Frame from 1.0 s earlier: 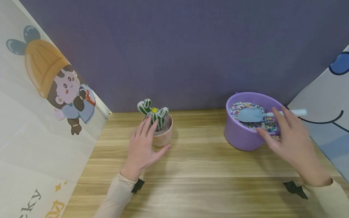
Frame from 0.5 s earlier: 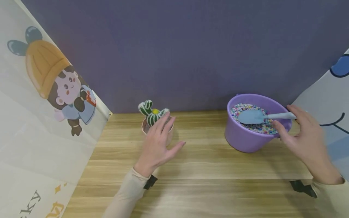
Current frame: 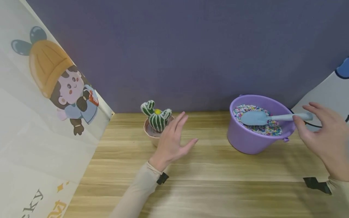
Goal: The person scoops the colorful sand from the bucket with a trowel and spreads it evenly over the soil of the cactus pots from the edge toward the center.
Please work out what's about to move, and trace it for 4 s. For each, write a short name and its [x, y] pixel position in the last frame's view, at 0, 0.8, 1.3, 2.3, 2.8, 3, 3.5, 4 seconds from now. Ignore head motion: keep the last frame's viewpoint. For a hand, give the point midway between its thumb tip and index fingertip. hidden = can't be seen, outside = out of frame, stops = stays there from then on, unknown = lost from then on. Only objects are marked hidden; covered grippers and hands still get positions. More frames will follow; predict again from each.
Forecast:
light blue trowel: [271, 118] [271, 118] [271, 118] [271, 119] [271, 119] [273, 120] [296, 119] [301, 118]
left hand: [194, 128] [213, 130] [226, 128] [241, 121] [245, 119] stops
right hand: [305, 110] [300, 115] [296, 117] [292, 120] [292, 121] [295, 121] [324, 115] [329, 113]

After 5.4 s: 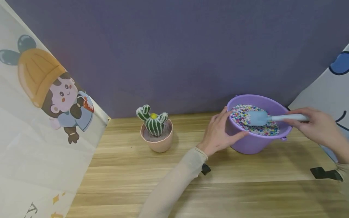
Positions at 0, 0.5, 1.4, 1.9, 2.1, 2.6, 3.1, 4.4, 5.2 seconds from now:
light blue trowel: [271, 118] [276, 116] [276, 112] [271, 113] [269, 113] [264, 115] [257, 116] [224, 126] [201, 122]
left hand: [243, 121] [242, 121] [242, 121] [238, 121] [235, 123] [228, 127] [212, 129] [171, 131] [150, 125]
right hand: [291, 118] [299, 116] [301, 112] [295, 113] [293, 113] [288, 116] [279, 117] [242, 127] [216, 121]

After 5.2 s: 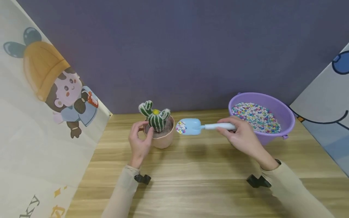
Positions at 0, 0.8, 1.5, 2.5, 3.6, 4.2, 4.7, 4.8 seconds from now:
light blue trowel: [203, 127] [192, 120] [189, 120] [190, 120] [190, 119] [189, 118] [186, 120] [186, 120]
left hand: [151, 125] [153, 125] [154, 127] [155, 128] [159, 128] stops
right hand: [218, 127] [204, 117] [201, 116] [201, 117] [200, 115] [198, 116] [195, 117] [195, 117]

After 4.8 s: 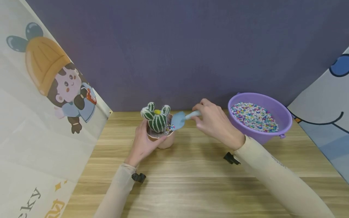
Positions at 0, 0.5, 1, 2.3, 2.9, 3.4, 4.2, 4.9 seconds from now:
light blue trowel: [187, 117] [186, 117] [192, 119] [229, 115] [244, 113] [257, 112] [270, 119] [288, 117]
left hand: [159, 127] [159, 128] [159, 126] [186, 141] [203, 141] [215, 130] [236, 119] [242, 116]
right hand: [195, 115] [194, 115] [202, 118] [245, 118] [263, 116] [276, 116] [290, 119] [313, 115]

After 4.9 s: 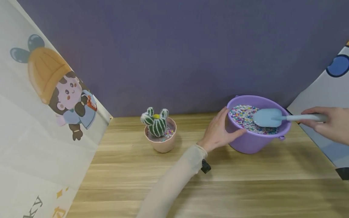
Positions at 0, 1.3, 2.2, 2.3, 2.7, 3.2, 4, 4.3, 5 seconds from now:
light blue trowel: [285, 118] [267, 117] [271, 114] [270, 114] [270, 114] [269, 114] [250, 116] [245, 117] [235, 120]
left hand: [240, 118] [239, 118] [239, 118] [239, 118] [239, 118] [235, 120] [215, 124] [212, 127] [196, 133]
right hand: [309, 115] [287, 117] [292, 115] [292, 115] [291, 115] [290, 115] [270, 118] [264, 119] [253, 121]

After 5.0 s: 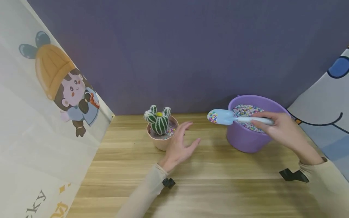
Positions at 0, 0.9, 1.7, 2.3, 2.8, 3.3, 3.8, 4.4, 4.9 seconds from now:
light blue trowel: [236, 119] [218, 124] [208, 125] [202, 126] [198, 126] [195, 126] [193, 126] [190, 124] [191, 124]
left hand: [198, 132] [162, 132] [151, 128] [156, 128] stops
right hand: [254, 120] [234, 124] [223, 125] [216, 125] [212, 125] [207, 125] [204, 125] [199, 122] [199, 122]

